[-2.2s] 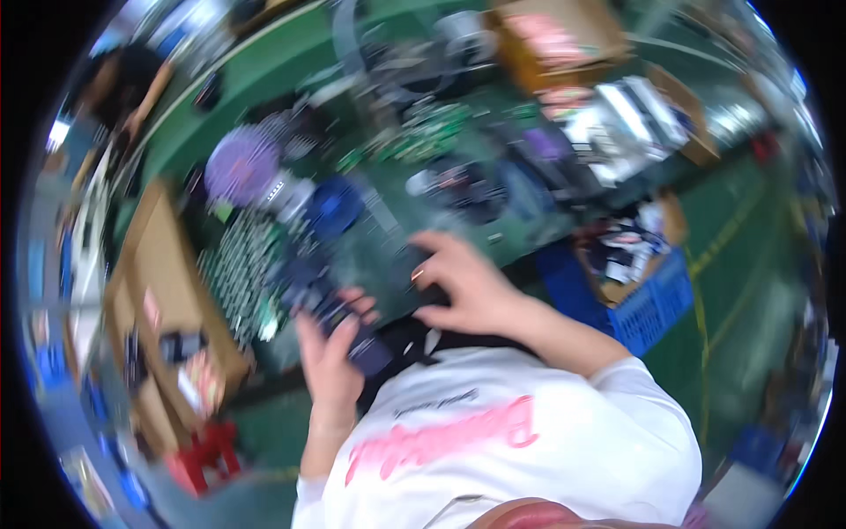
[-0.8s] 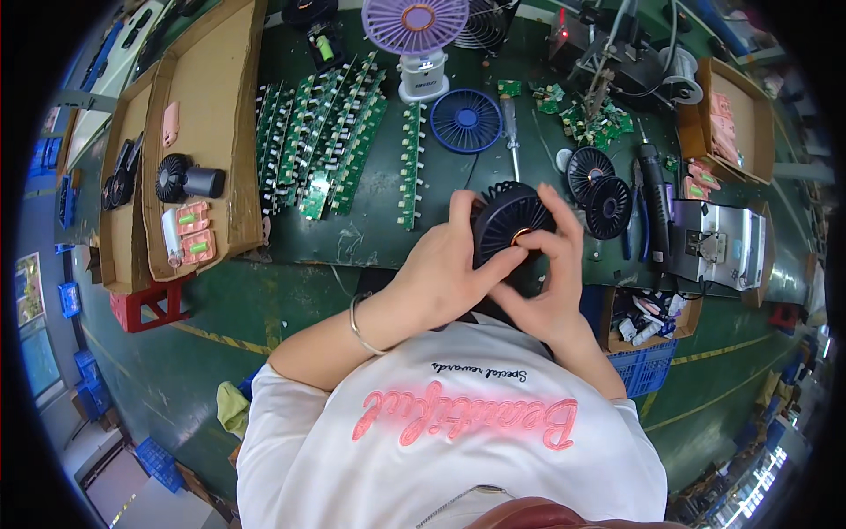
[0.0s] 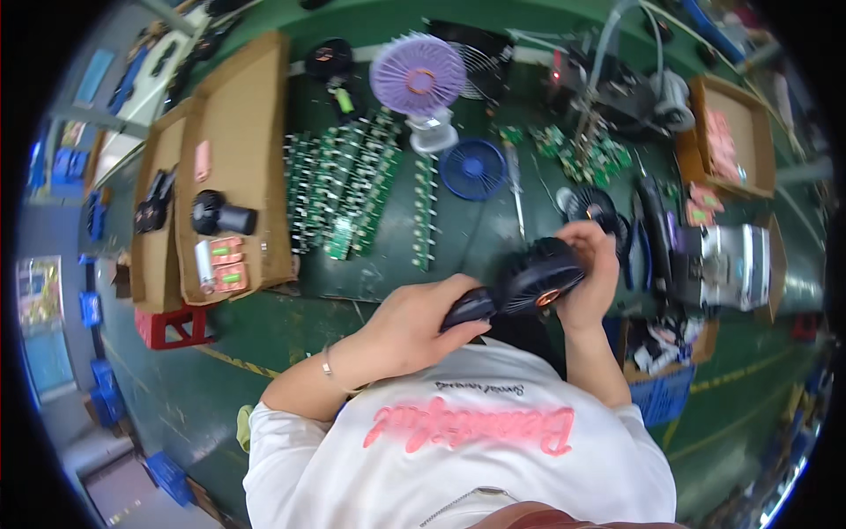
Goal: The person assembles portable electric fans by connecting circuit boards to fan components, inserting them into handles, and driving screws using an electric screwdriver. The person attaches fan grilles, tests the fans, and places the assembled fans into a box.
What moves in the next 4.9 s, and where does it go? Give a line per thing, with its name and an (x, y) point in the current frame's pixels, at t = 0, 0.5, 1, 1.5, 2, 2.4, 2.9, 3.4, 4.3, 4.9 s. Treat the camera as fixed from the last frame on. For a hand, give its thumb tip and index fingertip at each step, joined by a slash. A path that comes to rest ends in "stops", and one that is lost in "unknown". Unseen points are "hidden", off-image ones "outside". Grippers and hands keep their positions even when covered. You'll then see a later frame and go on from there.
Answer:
dark navy handheld fan body: (513, 288) (300, 6) hidden hidden hidden hidden hidden hidden hidden hidden
dark fan grille with copper ring: (546, 290) outside hidden hidden hidden hidden hidden hidden hidden hidden
black round fan grille: (609, 238) (609, 238) (609, 238) (609, 238) (609, 238) (609, 238) (613, 241) (595, 250) (217, 282) (236, 264)
left hand: (479, 324)/(475, 267) (282, 36)/(289, 31) (657, 340)/(670, 303) (678, 381)/(687, 355) (691, 419)/(702, 396) (687, 428)/(699, 405) (660, 410)/(670, 382) (615, 406)/(624, 372) (235, 272)/(220, 258) (230, 225)/(221, 229)
right hand: (590, 240)/(559, 236) (526, 269)/(528, 274) (510, 269)/(513, 272) (513, 277)/(518, 279) (509, 279)/(514, 282) (577, 264)/(590, 256) (588, 250)/(625, 213) (588, 265)/(616, 223) (439, 343)/(427, 318) (477, 434)/(452, 416)

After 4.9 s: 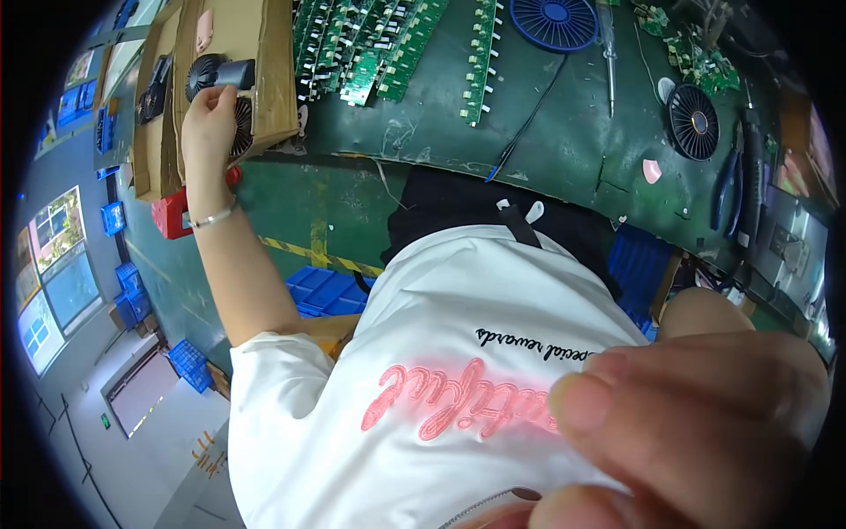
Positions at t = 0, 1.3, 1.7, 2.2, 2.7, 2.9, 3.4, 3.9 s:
dark navy handheld fan: (218, 75) (179, 98) (153, 120) (492, 54) (592, 72) (586, 68) (529, 55) (534, 65)
black electric screwdriver: (751, 179) (751, 179) (751, 179) (751, 179) (751, 179) (761, 178) (806, 281) (823, 244)
left hand: (233, 79)/(226, 87) (182, 103)/(197, 88) (169, 112)/(178, 95) (521, 131)/(533, 66) (593, 153)/(603, 101) (586, 148)/(592, 96) (562, 151)/(550, 68) (579, 182)/(572, 96)
right hand: (522, 378)/(497, 350) (620, 416)/(602, 411) (565, 367)/(540, 345) (713, 229)/(690, 208) (749, 260)/(736, 221) (752, 263)/(744, 226) unknown

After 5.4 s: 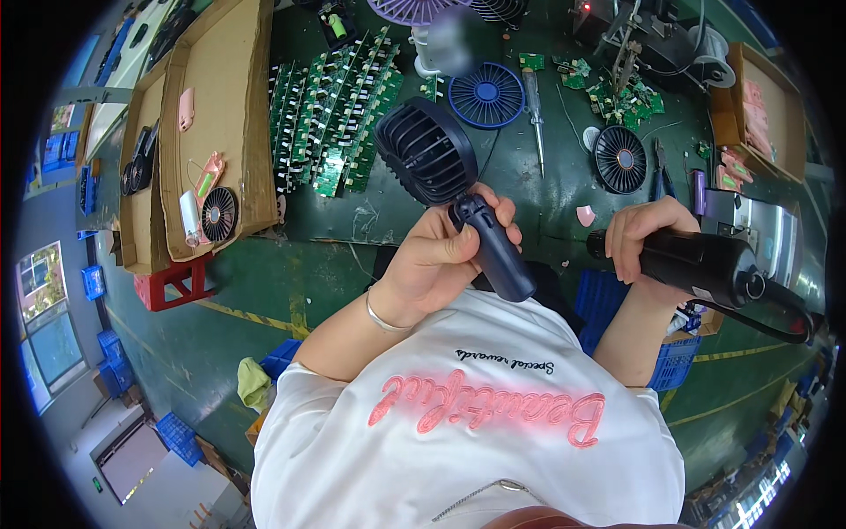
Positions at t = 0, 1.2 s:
dark navy handheld fan: (452, 192) (485, 205)
black electric screwdriver: (685, 262) (809, 292)
left hand: (469, 233)/(492, 194) (518, 237)/(530, 219)
right hand: (704, 271)/(635, 223) (827, 332)/(816, 258)

